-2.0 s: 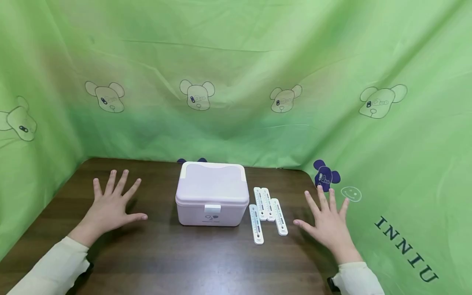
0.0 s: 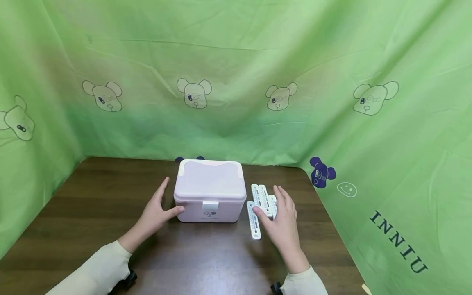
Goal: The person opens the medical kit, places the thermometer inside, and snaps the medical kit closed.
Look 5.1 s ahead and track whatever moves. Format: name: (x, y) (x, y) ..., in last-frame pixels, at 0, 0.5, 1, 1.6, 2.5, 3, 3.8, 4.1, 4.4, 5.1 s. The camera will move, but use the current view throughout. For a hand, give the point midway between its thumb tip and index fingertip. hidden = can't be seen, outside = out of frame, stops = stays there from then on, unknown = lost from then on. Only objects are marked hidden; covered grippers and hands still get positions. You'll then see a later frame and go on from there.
left hand: (188, 191) (194, 192) (198, 191) stops
right hand: (277, 197) (264, 200) (246, 202) (228, 207) (221, 203) (222, 203) (222, 204) (225, 207) (225, 212) (229, 215)

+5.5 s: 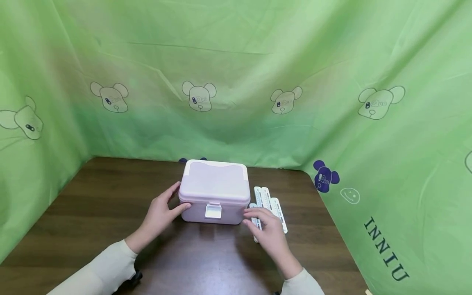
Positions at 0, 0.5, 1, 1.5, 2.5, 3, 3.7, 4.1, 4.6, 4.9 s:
pink plastic medical kit box: (215, 192) (215, 191) (215, 192) (217, 192) (217, 185) (217, 179) (217, 179) (217, 180) stops
left hand: (198, 193) (199, 191) (199, 192) (200, 189) (201, 145) (205, 136) (205, 154) stops
right hand: (255, 218) (261, 201) (260, 200) (263, 197) (266, 152) (264, 141) (258, 158) (259, 160) stops

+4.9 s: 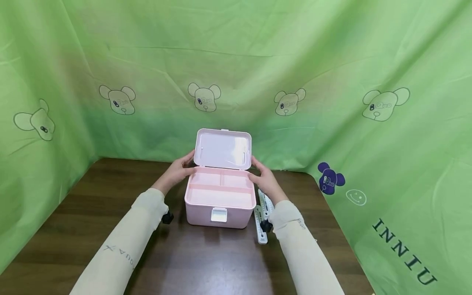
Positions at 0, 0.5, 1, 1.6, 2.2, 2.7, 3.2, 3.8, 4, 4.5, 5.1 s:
thermometer in white case: (283, 218) (283, 218) (283, 218) (283, 218) (283, 218) (283, 218) (283, 218) (284, 216) (284, 215) (284, 215) (289, 200)
left hand: (209, 158) (208, 159) (209, 160) (208, 163) (205, 164) (198, 174) (203, 189) (206, 195) stops
right hand: (262, 163) (263, 165) (263, 166) (262, 168) (269, 170) (284, 184) (299, 205) (296, 222) (296, 223) (300, 227) (308, 212)

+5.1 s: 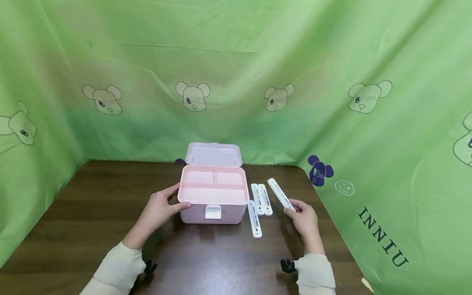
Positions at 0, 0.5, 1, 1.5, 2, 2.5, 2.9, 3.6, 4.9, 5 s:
thermometer in white case: (281, 195) (268, 173) (242, 173) (222, 181) (211, 189) (202, 194) (203, 196) stops
right hand: (299, 205) (291, 179) (266, 173) (246, 178) (236, 186) (230, 190) (229, 196) (227, 198) (263, 179) (267, 182)

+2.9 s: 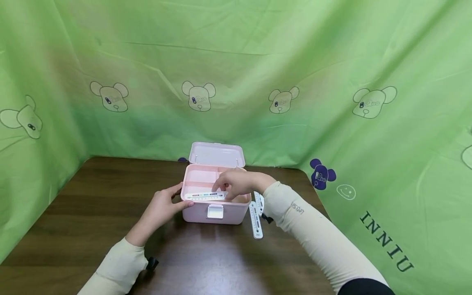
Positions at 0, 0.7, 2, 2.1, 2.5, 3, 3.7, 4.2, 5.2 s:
thermometer in white case: (256, 220) (256, 220) (256, 220) (256, 220) (256, 220) (256, 220) (256, 219) (255, 219) (271, 207)
right hand: (232, 196) (231, 199) (267, 180) (271, 183) (280, 196) (277, 217) (267, 228) (269, 227) (290, 215)

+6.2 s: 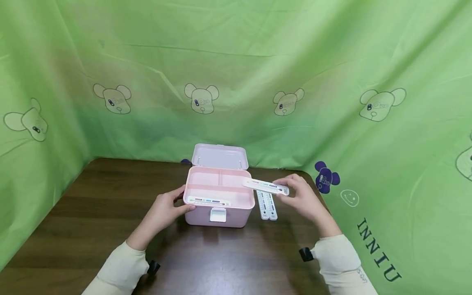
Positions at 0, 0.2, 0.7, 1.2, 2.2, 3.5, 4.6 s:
thermometer in white case: (266, 187) (261, 186) (249, 187) (240, 190) (230, 192) (214, 194) (210, 196)
right hand: (288, 190) (283, 187) (271, 187) (262, 189) (257, 190) (241, 196) (241, 195)

